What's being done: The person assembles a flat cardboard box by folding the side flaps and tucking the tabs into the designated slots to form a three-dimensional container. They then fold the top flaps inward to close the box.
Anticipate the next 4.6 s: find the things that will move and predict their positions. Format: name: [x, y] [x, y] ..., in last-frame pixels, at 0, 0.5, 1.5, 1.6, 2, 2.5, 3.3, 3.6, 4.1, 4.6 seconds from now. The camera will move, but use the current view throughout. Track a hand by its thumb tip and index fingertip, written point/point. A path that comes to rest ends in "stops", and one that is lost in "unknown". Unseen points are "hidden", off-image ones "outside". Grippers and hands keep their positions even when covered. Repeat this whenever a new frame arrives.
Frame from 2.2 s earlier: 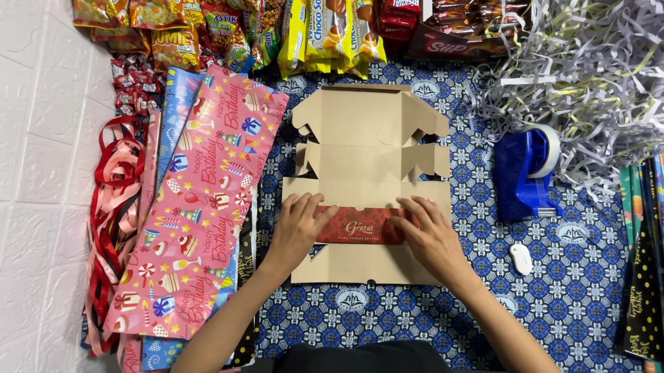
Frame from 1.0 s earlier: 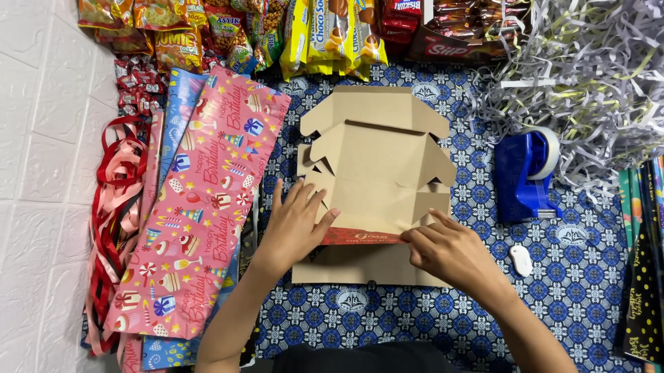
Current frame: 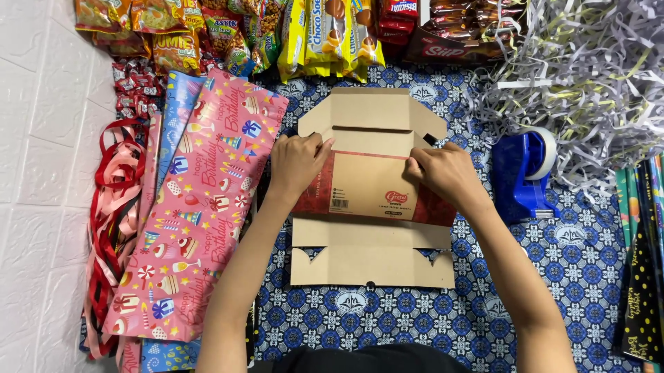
brown cardboard box with red printed outside: [373, 178] [371, 183] [368, 205] [369, 204] [368, 193] [368, 186] stops
left hand: [330, 142]/[315, 152] [348, 198]/[326, 180] [319, 283]/[351, 251] [313, 273]/[340, 243] [318, 216]/[315, 208] [308, 177]/[298, 167] [343, 204]/[346, 180] [356, 211]/[360, 177] [348, 207]/[332, 171] [338, 204]/[322, 170]
right hand: [410, 157]/[422, 167] [406, 192]/[423, 191] [431, 284]/[395, 256] [429, 271]/[400, 250] [426, 220]/[411, 226] [414, 197]/[411, 197] [370, 213]/[375, 183] [363, 216]/[360, 184] [388, 207]/[399, 174] [397, 204]/[410, 172]

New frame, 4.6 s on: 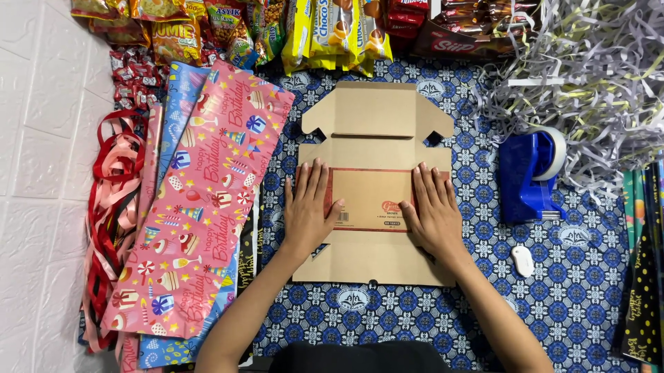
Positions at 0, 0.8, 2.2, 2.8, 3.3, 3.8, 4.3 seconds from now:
left hand: [341, 201]/[326, 166] [295, 207]/[299, 186] [277, 236]/[277, 226] [298, 255]/[290, 249] [318, 265]/[310, 249] [333, 275]/[325, 236] [323, 230]/[319, 219]
right hand: [402, 203]/[416, 170] [421, 204]/[431, 195] [394, 294]/[402, 265] [447, 265]/[459, 254] [446, 271]/[458, 252] [432, 281]/[436, 246] [434, 238]/[437, 226]

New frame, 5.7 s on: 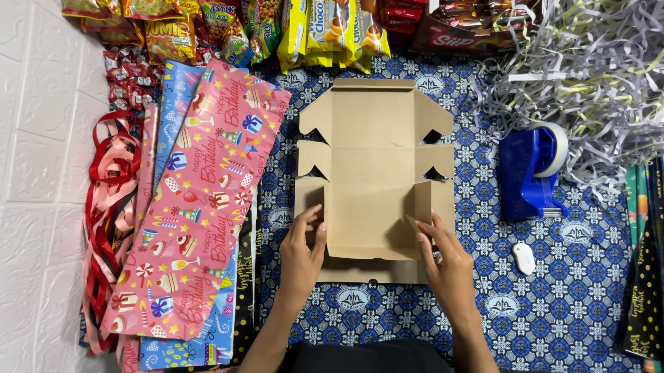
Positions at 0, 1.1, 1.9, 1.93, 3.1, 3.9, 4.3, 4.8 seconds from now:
brown cardboard box with red printed outside: [373, 179] [375, 181] [379, 180] [379, 180] [384, 177] stops
left hand: [324, 226]/[318, 208] [335, 231]/[329, 213] [343, 235]/[332, 216] [343, 235]/[332, 216] [334, 231]/[330, 214] [340, 234]/[333, 215] stops
right hand: [421, 239]/[418, 226] [337, 265]/[347, 226] [344, 254]/[346, 228] [344, 254]/[346, 228] [351, 270]/[344, 242] [352, 265]/[349, 235] [351, 263]/[348, 232] [348, 260]/[347, 229]

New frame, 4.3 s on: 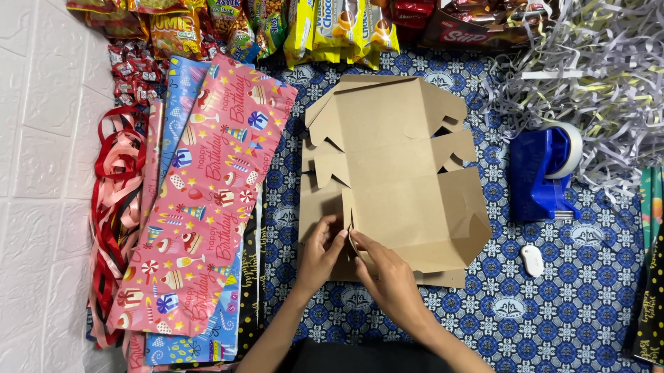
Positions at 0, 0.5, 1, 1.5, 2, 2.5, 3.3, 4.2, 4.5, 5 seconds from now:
brown cardboard box with red printed outside: [393, 177] [396, 178] [400, 179] [401, 179] [400, 179] [400, 179] [397, 180] [372, 185] stops
left hand: [346, 234]/[342, 218] [346, 234]/[343, 218] [343, 232]/[342, 220] [349, 236]/[347, 225] [352, 238]/[351, 225] [355, 238]/[352, 222] [355, 241]/[345, 215] [320, 230]/[314, 210] stops
right hand: [357, 264]/[355, 233] [354, 261]/[353, 230] [360, 260]/[357, 229] [360, 255]/[360, 226] [360, 251]/[361, 222] [358, 248]/[361, 225] [445, 228]/[450, 210] [440, 230]/[443, 230] [429, 240]/[434, 241] [420, 251]/[427, 247]

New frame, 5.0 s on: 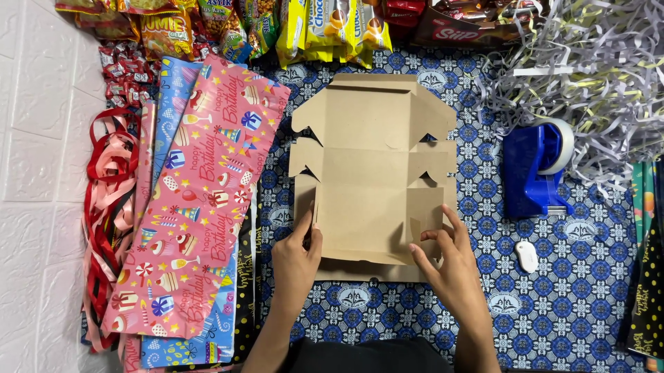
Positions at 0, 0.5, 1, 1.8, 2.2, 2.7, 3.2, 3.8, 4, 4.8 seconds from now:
left hand: [315, 230]/[312, 209] [325, 240]/[314, 209] [393, 232]/[396, 202] [428, 204]/[441, 186] [425, 207]/[430, 200] [429, 203]/[440, 193] [430, 209]/[438, 196] [430, 211]/[437, 196] [431, 213]/[437, 195] [433, 216]/[437, 199]
right hand: [413, 248]/[421, 244] [417, 246]/[420, 242] [418, 237]/[427, 228] [426, 242]/[429, 235] [431, 242]/[434, 235] [442, 240]/[447, 238] [438, 235]/[442, 235] [434, 229]/[436, 230] stops

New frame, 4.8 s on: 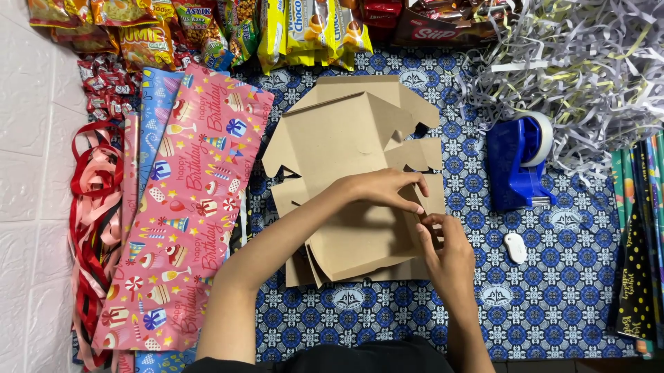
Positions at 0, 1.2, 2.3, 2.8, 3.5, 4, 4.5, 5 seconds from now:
brown cardboard box with red printed outside: [350, 186] [351, 188] [367, 186] [364, 179] stops
left hand: [422, 214]/[425, 196] [420, 212]/[427, 188] [319, 220]/[307, 193] [319, 209]/[300, 189] [309, 176]/[296, 155] [335, 187]/[331, 157] [344, 185]/[336, 165] [338, 182]/[330, 151]
right hand: [420, 228]/[425, 224] [425, 226]/[426, 220] [419, 233]/[425, 221] [420, 222]/[427, 211] [427, 186]/[445, 161] [399, 191]/[406, 164] [384, 192]/[395, 172] [386, 189]/[396, 171]

